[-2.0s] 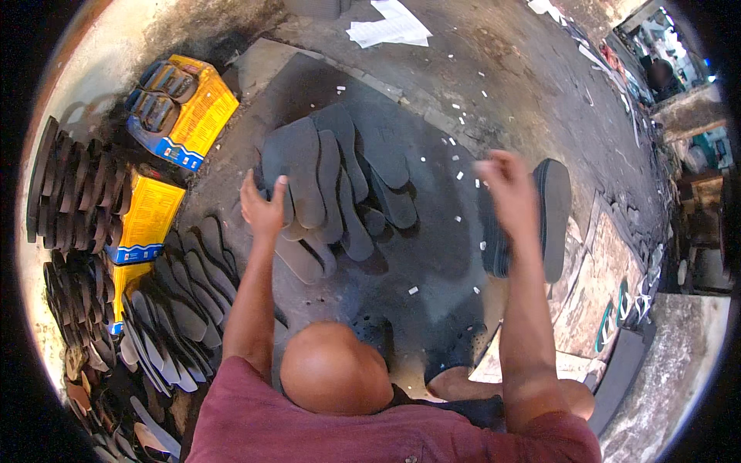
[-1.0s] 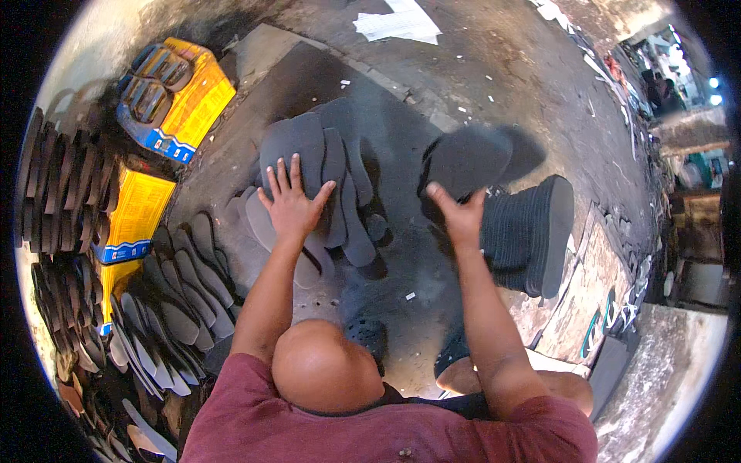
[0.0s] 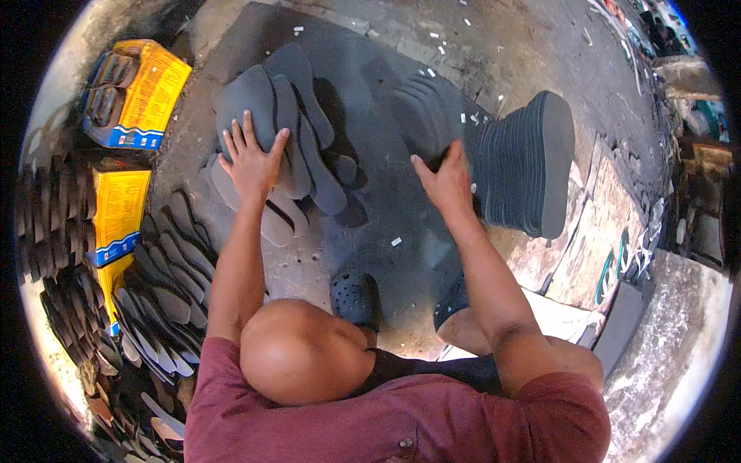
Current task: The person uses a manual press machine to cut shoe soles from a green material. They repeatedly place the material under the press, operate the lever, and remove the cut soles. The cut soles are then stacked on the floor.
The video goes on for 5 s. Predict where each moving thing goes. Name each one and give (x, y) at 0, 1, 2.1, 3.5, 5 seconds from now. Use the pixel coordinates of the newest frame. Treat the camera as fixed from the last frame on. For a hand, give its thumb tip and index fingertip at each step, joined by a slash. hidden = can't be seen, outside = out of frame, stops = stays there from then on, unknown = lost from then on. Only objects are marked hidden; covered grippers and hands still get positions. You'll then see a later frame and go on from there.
batch of dark soles: (264, 122) (259, 132) (338, 100) (427, 139) (346, 112)
thin bunch of grey soles: hidden hidden (267, 182) (280, 182) (198, 225)
right hand: (413, 165)/(441, 151) (497, 86)/(516, 79) (342, 165)/(358, 128) (431, 142)/(461, 128) (283, 214)/(263, 176)

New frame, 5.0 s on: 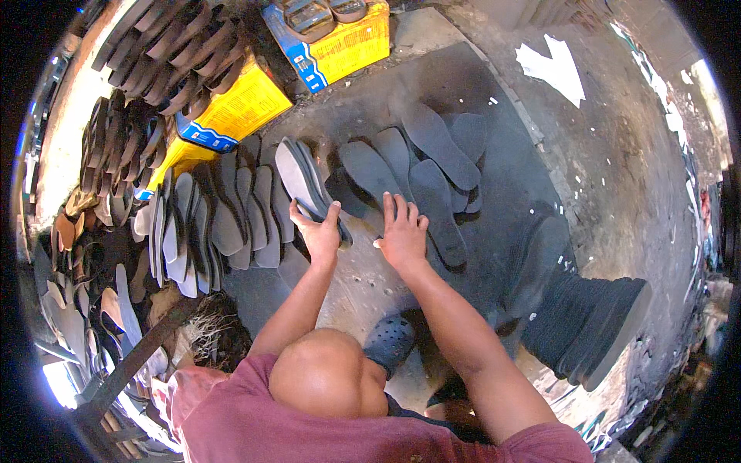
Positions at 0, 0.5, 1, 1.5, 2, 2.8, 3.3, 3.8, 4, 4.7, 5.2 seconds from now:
batch of dark soles: (537, 264) (537, 264) (537, 264) (537, 264) (537, 264) (537, 264) (537, 264) (537, 264) (537, 264) (537, 264) (549, 251)
thin bunch of grey soles: (306, 185) (286, 171) (396, 165) (387, 179) (397, 186) (368, 167) (374, 171) (371, 167) (379, 173) (377, 167) (373, 167)
bunch of dark grey soles: (440, 148) (440, 148) (452, 129) (536, 136) (485, 153) (514, 165) (464, 137) (477, 135) (484, 139) (520, 205) (545, 250)
left hand: (336, 203)/(293, 201) (315, 190)/(275, 188) (402, 179)/(371, 174) (395, 195)/(401, 192) (410, 210)/(381, 195) (367, 204)/(333, 171) (376, 214)/(348, 178) (374, 210)/(346, 174) (378, 214)/(349, 177) (373, 208)/(349, 171) (375, 177)/(340, 158)
right hand: (383, 234)/(393, 193) (365, 208)/(378, 175) (459, 155)/(486, 135) (514, 155)/(529, 158) (475, 170)/(483, 170) (481, 188)/(527, 181) (423, 167)/(479, 144) (438, 157)/(493, 138) (454, 159)/(511, 148) (467, 215)/(523, 212) (525, 260)/(532, 246)

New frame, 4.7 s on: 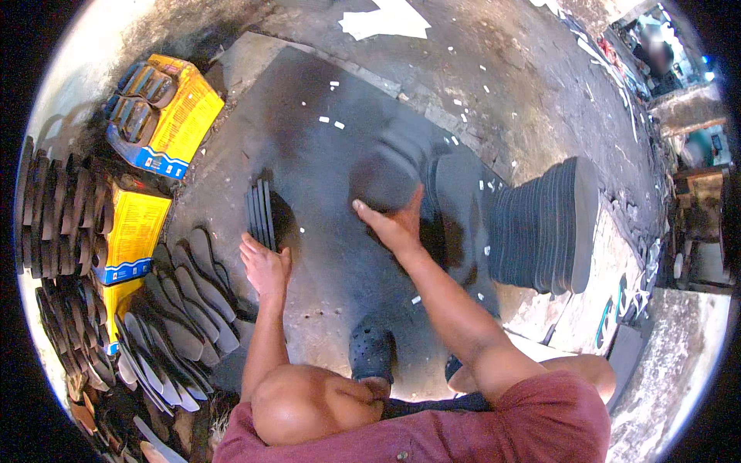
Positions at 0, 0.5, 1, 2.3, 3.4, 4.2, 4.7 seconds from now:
batch of dark soles: (459, 208) (460, 189) (462, 168) (357, 211) (353, 232) (353, 222) (347, 215)
bunch of dark grey soles: (391, 171) (430, 194) hidden hidden hidden hidden hidden
left hand: (283, 250)/(242, 234) (262, 226)/(228, 227) (455, 177)/(425, 167) (335, 248)/(287, 220) (326, 256)/(290, 244) (338, 257)/(291, 234) (326, 267)/(286, 238)
right hand: (357, 207)/(410, 170) (427, 218)/(438, 193) (492, 182)/(490, 176) (392, 228)/(418, 195) (381, 240)/(413, 210) (366, 248)/(408, 208) (390, 247)/(423, 203)

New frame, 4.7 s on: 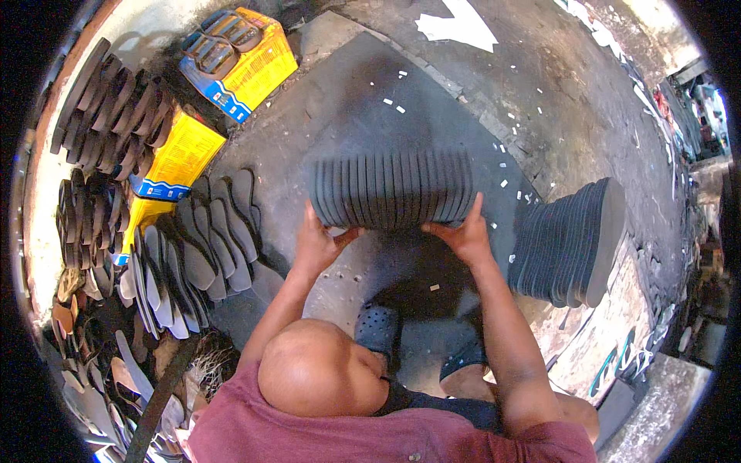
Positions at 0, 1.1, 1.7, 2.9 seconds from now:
batch of dark soles: (391, 190) (394, 208) (436, 121) (406, 109)
left hand: (361, 227)/(331, 192) (362, 216)/(338, 198) (386, 127)/(408, 145) (535, 259)/(518, 242)
right hand: (425, 225)/(464, 193) (417, 217)/(450, 199) (440, 92)/(452, 97) (614, 267)/(625, 256)

